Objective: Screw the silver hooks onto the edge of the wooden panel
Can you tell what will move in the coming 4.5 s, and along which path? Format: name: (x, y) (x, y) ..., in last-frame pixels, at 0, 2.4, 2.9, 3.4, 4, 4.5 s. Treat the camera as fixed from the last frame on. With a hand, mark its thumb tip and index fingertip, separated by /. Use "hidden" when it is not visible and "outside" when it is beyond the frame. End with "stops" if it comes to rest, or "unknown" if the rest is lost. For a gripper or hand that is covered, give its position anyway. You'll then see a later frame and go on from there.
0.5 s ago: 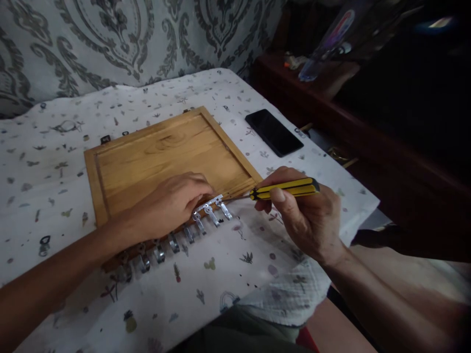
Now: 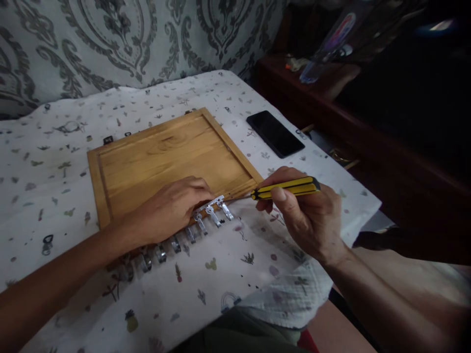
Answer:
yellow and black screwdriver: (274, 191) (249, 188) (238, 187) (228, 192) (220, 189) (234, 186)
right hand: (270, 189)/(259, 194) (230, 188)/(230, 185) (250, 176)/(243, 162) (232, 187)/(243, 161) (228, 172)/(230, 143) (258, 156)/(255, 147)

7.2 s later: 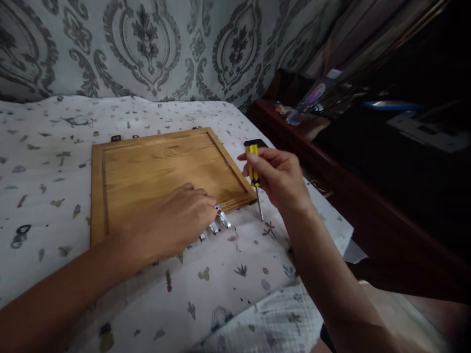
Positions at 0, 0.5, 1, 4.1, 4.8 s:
yellow and black screwdriver: (255, 177) (261, 188) (266, 192) stops
right hand: (245, 154)/(241, 163) (250, 179)/(251, 174) (244, 201)/(241, 204) (227, 195)/(223, 193) (222, 202)/(221, 206)

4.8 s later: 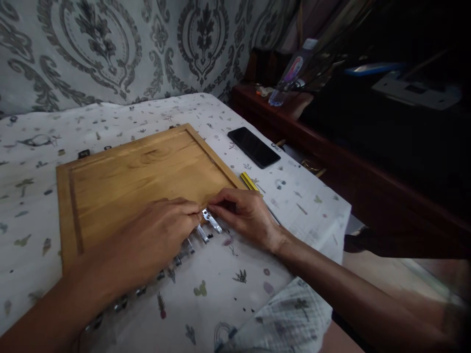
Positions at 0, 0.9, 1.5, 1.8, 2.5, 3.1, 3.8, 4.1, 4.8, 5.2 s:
yellow and black screwdriver: (254, 189) (254, 189) (254, 189) (254, 189) (254, 189) (254, 189) (254, 189) (254, 189) (254, 189) (283, 178)
right hand: (208, 206)/(208, 210) (210, 208)/(211, 214) (207, 211)/(205, 214) (206, 211)/(203, 215) (207, 212)/(205, 215) (207, 211)/(204, 216) (208, 213)/(203, 216) (210, 210)/(202, 211) (262, 197)/(254, 183) (263, 173)/(271, 177)

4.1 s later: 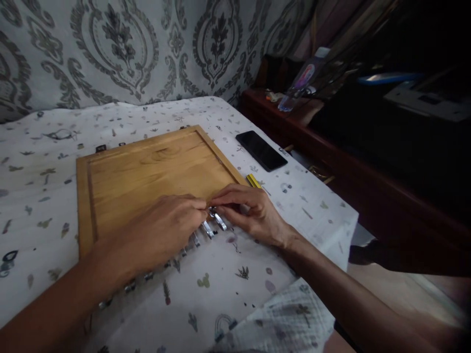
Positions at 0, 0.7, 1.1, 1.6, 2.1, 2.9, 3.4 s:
yellow and black screwdriver: (256, 185) (256, 185) (291, 178) (253, 179) stops
right hand: (218, 206)/(210, 207) (268, 199)/(261, 185) (271, 173)/(278, 177) (250, 150)/(251, 175) (245, 152)/(247, 174) (245, 154)/(248, 174) (249, 156)/(253, 173)

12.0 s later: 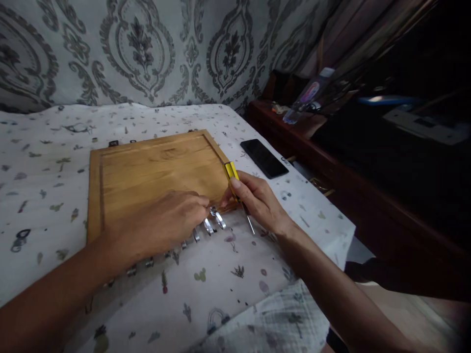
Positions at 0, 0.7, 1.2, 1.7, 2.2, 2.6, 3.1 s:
yellow and black screwdriver: (238, 193) (234, 199) (232, 198) (235, 200) (135, 178) (147, 224) (206, 172)
right hand: (229, 178)/(227, 202) (222, 189)/(227, 205) (222, 191)/(232, 206) (222, 194)/(221, 201) (216, 231)/(227, 212) (219, 227)/(223, 212) (218, 227)/(222, 212)

